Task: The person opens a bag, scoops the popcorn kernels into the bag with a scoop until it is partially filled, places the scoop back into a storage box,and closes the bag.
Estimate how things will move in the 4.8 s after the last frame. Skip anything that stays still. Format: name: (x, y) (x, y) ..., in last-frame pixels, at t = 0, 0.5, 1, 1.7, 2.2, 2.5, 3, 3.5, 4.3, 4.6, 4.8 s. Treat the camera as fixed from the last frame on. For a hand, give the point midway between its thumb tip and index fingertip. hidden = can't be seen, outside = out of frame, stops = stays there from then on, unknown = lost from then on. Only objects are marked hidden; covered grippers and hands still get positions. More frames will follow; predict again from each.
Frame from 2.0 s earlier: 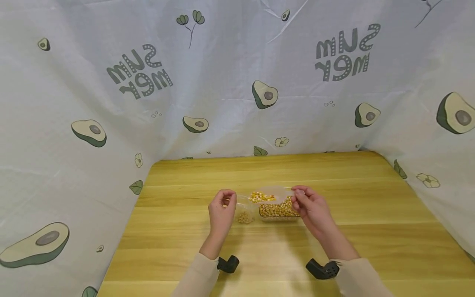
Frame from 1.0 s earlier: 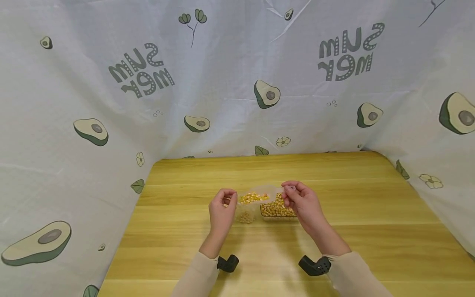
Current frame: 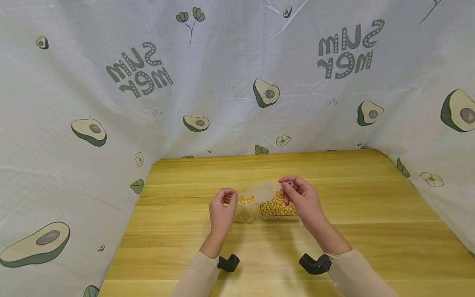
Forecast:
translucent plastic scoop: (260, 193) (261, 193) (262, 193) (286, 191) (296, 195) (300, 200) (300, 201) (294, 203) stops
right hand: (290, 183) (291, 183) (293, 185) (320, 187) (329, 194) (330, 196) (326, 198) (319, 200) stops

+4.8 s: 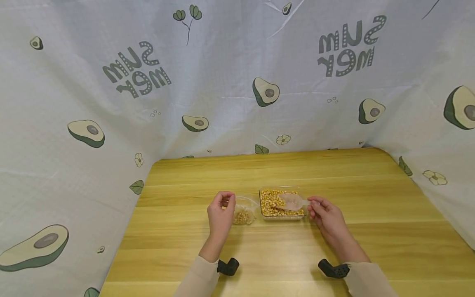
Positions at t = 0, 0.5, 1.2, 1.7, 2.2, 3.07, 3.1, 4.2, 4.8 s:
translucent plastic scoop: (292, 202) (291, 198) (289, 196) (283, 195) (272, 196) (263, 197) (263, 197) (259, 196) (258, 196)
right hand: (319, 201) (324, 200) (324, 197) (316, 193) (306, 193) (295, 191) (295, 191) (291, 187) (291, 187)

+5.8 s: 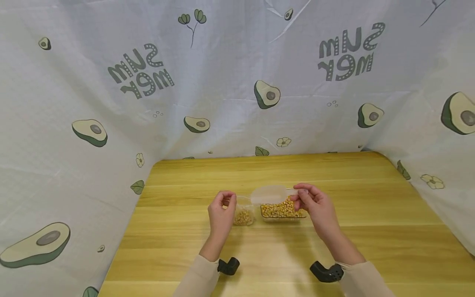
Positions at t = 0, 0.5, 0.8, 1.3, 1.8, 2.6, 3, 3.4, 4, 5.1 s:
translucent plastic scoop: (270, 195) (289, 194) (295, 198) (299, 201) (296, 204) (290, 205) (290, 205) (290, 203) (290, 201) (287, 193)
right hand: (306, 190) (325, 192) (327, 195) (328, 196) (322, 199) (317, 202) (316, 202) (316, 202) (321, 201) (323, 191)

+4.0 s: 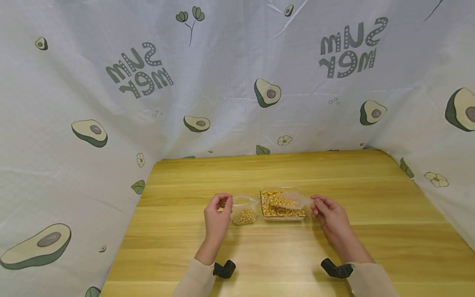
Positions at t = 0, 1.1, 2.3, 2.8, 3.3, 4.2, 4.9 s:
translucent plastic scoop: (291, 200) (289, 193) (262, 195) (260, 195) (259, 195) (261, 194) (267, 192)
right hand: (323, 200) (324, 191) (298, 188) (296, 187) (294, 185) (292, 184) (300, 184)

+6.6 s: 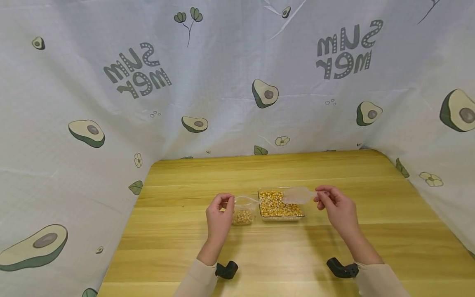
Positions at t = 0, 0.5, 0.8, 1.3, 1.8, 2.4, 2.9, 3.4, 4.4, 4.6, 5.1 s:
translucent plastic scoop: (298, 196) (295, 198) (292, 199) (288, 200) (287, 200) (288, 200) (288, 198) (288, 197) (287, 194) (281, 193) (266, 195)
right hand: (328, 192) (319, 195) (318, 197) (315, 198) (314, 198) (315, 198) (320, 198) (322, 197) (322, 192) (316, 191) (301, 190)

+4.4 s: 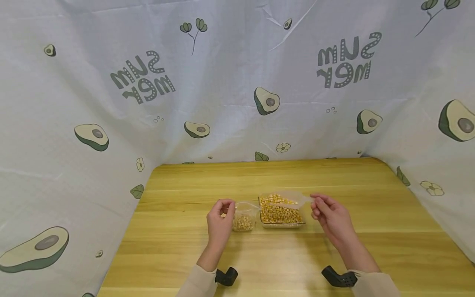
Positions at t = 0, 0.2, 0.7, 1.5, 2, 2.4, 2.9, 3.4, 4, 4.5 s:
translucent plastic scoop: (288, 200) (282, 199) (267, 201) (260, 201) (258, 201) (258, 200) (259, 201) (261, 202) (279, 200) (296, 204)
right hand: (323, 198) (317, 197) (301, 196) (295, 193) (292, 191) (290, 190) (290, 192) (294, 195) (313, 195) (326, 200)

